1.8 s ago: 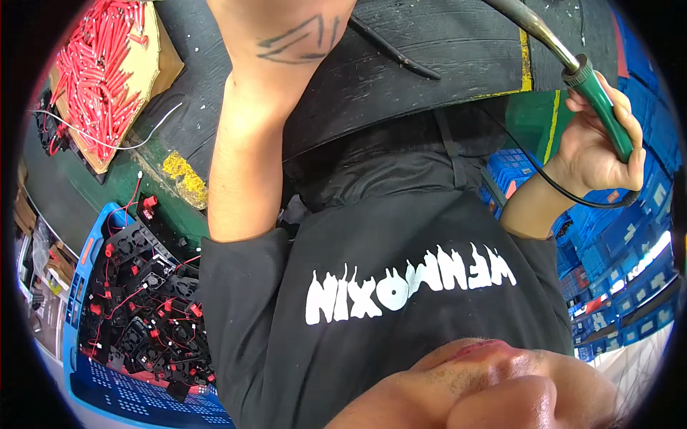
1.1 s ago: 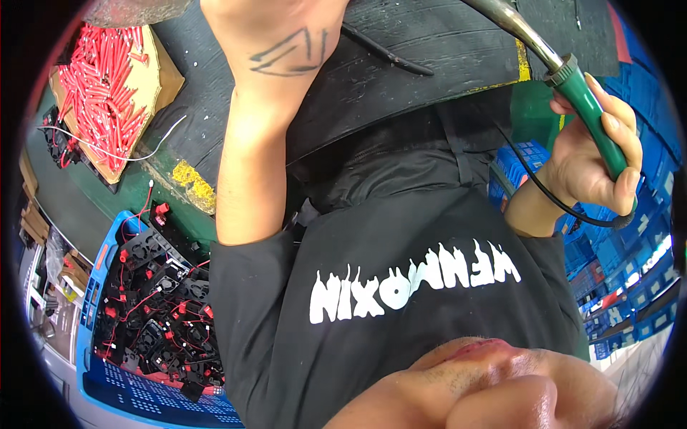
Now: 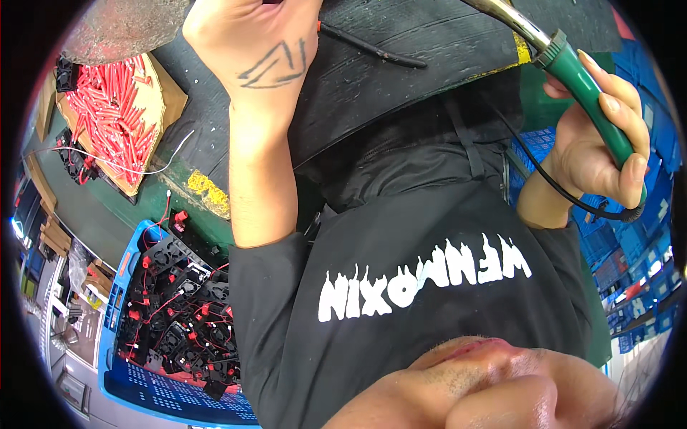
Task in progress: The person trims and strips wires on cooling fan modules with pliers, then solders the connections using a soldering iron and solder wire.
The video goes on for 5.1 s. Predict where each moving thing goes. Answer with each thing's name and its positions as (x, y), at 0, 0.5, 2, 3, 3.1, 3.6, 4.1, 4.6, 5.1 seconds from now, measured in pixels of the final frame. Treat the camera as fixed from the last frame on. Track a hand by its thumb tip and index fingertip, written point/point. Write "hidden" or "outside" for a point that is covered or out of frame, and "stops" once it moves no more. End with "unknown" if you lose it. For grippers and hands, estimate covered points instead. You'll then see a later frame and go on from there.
green-handled soldering iron: (554, 51) (567, 41) (602, 47) (602, 53) (602, 58) (602, 57) (596, 16) hidden hidden
right hand: (640, 169)/(609, 93) (642, 132)/(617, 76) (609, 41)/(565, 4) (601, 42)/(561, 6) (602, 45)/(563, 8) (601, 42)/(556, 4) (620, 64)/(599, 24) unknown

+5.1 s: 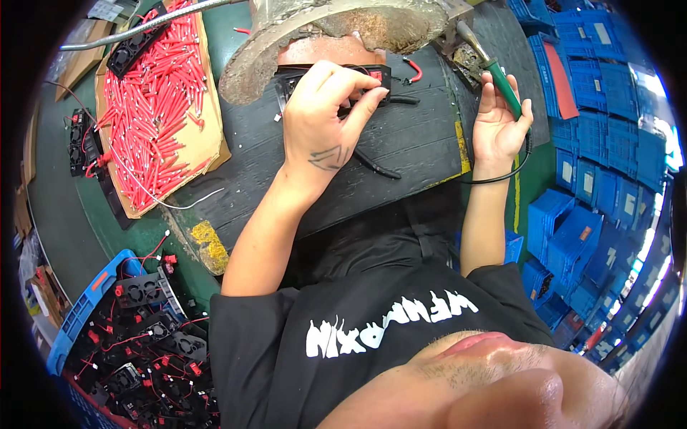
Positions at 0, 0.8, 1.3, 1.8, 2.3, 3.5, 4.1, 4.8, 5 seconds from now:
green-handled soldering iron: (494, 68) (512, 110) stops
black and orange cutting pliers: (367, 139) (367, 139) (356, 133) (420, 171) (434, 115) (433, 114) (442, 131) (409, 159) (409, 159)
black dual-fan module: (339, 88) (339, 88) (332, 84) (345, 105) (346, 108) (345, 109) (346, 109) (335, 114) (338, 114)
short thick red wire: hidden (379, 83) (370, 74) (381, 107) (379, 110) (381, 110) (380, 112) (375, 134) (374, 138)
left hand: (380, 94)/(373, 84) (384, 91)/(382, 65) (337, 98)/(354, 54) (344, 120)/(366, 84) (336, 123)/(364, 85) (336, 118)/(363, 84) (340, 123)/(364, 86) (347, 130)/(359, 85) (347, 131)/(360, 87)
right hand: (528, 101)/(508, 77) (545, 177)/(551, 160) (375, 171)/(391, 116) (449, 183)/(444, 150) (455, 139)/(460, 102) (444, 136)/(454, 106) (439, 152)/(457, 118) (381, 139)/(389, 124) (377, 140)/(381, 128)

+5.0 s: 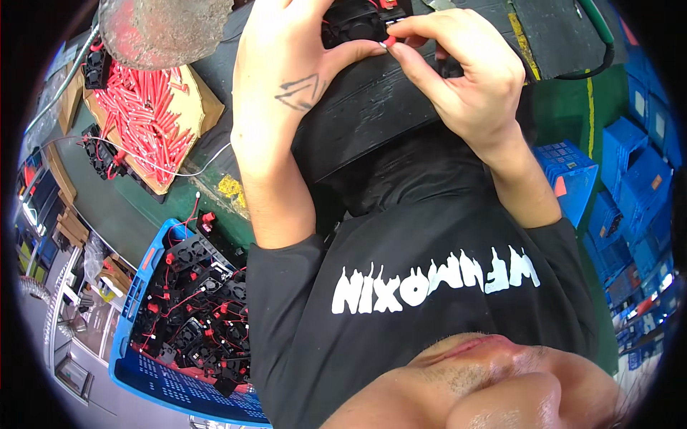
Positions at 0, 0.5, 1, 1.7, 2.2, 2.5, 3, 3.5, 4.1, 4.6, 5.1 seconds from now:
black dual-fan module: (338, 21) (353, 23) (356, 24) (356, 26) (354, 28) (354, 29) (357, 25) (352, 25) (368, 22) outside (379, 26)
short thick red wire: (391, 41) (399, 40) (403, 40) (409, 37) (405, 42) (407, 41) (409, 36) (401, 34) (412, 31) (422, 14) (423, 22)
left hand: (358, 39)/outside (361, 44)/outside (364, 40)/outside (369, 40)/outside (370, 41)/outside (371, 40)/outside (376, 40)/outside (377, 38)/outside (386, 39)/outside (400, 32)/(399, 14) (405, 37)/(395, 14)
right hand: (397, 44)/(395, 26) (407, 40)/(414, 43) (411, 25)/(435, 43) (423, 19)/(434, 24) (414, 24)/(423, 22) (418, 24)/(429, 29) (412, 44)/(428, 35) (408, 32)/(416, 19) (456, 59)/(489, 16) (474, 87)/(506, 22) (476, 79)/(510, 5)

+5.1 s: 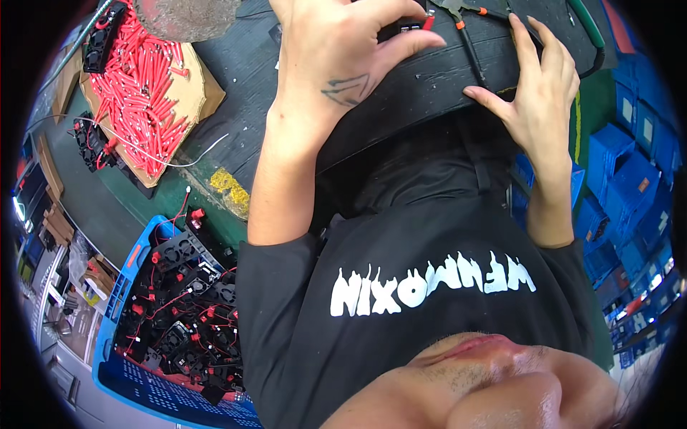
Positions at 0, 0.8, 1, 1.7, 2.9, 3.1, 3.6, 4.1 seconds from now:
black and orange cutting pliers: (474, 24) (482, 46) (519, 49) (514, 31) (488, 27) stops
black dual-fan module: (386, 24) (384, 24) (373, 26) (362, 78) (369, 76) stops
left hand: (410, 35)/(403, 13) (421, 24)/(407, 8) (421, 25)/(408, 3) (410, 27)/(403, 7) (413, 21)/(395, 4) stops
right hand: (472, 80)/(507, 12) (502, 85)/(511, 37) (538, 89)/(544, 41) (539, 74)/(556, 19) (520, 52)/outside (520, 55)/outside (526, 60)/outside (528, 59)/(532, 4)

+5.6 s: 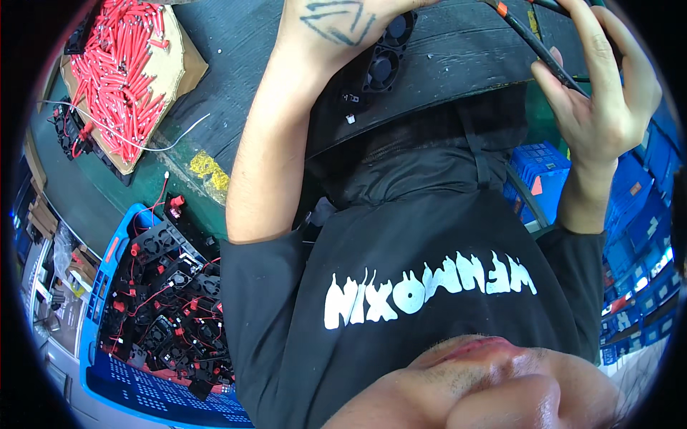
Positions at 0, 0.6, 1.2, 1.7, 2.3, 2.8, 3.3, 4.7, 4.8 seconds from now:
black and orange cutting pliers: (516, 12) (515, 8) (502, 8) (491, 5) (486, 3) (488, 2) (495, 5) (517, 45) (512, 42)
black dual-fan module: (380, 54) (383, 54) (386, 48) (403, 46) (407, 42) (407, 40) (415, 47) (438, 72) (435, 69)
left hand: outside outside outside outside outside outside outside (438, 26)/(438, 6) (433, 24)/(434, 7)
right hand: (552, 50)/outside (542, 42)/(571, 3) (511, 33)/outside (493, 30)/outside (486, 26)/outside (494, 25)/outside (503, 29)/outside (526, 76)/(523, 27) (524, 75)/(520, 25)

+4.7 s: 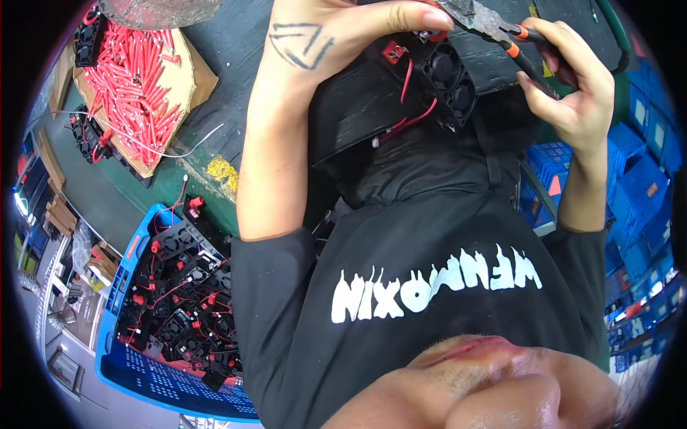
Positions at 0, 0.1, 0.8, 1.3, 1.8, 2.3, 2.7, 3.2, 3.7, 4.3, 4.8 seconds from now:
black and orange cutting pliers: (520, 43) (514, 40) (522, 51) (519, 56) (543, 38) (528, 36) (524, 32) (520, 31) (516, 30) (512, 26) (510, 26)
black dual-fan module: (435, 77) (432, 75) (426, 84) (423, 91) (425, 95) (422, 94) (420, 95) (415, 96) (413, 96) (409, 95) (408, 93)
short thick red wire: (432, 5) (427, 4) (437, 14) (445, 20) (450, 20) (443, 19) (443, 22) (440, 24) (438, 47) (432, 46) (433, 45)
left hand: (432, 31)/(431, 11) (428, 29)/(427, 11) (439, 35)/(438, 20) (446, 37)/(449, 31) (453, 37)/(456, 31) (442, 38)/(447, 23) (440, 41)/(437, 21) (439, 40)/(437, 21) (438, 41)/(433, 24) (441, 38)/(428, 23) (439, 33)/(434, 26)
right hand: (531, 75)/(524, 24) (529, 74)/(521, 23) (549, 101)/(518, 61) (558, 87)/(524, 96) (547, 86)/(532, 28) (539, 58)/(554, 4) (540, 57)/outside (542, 70)/outside (541, 68)/outside (520, 52)/outside (520, 55)/outside

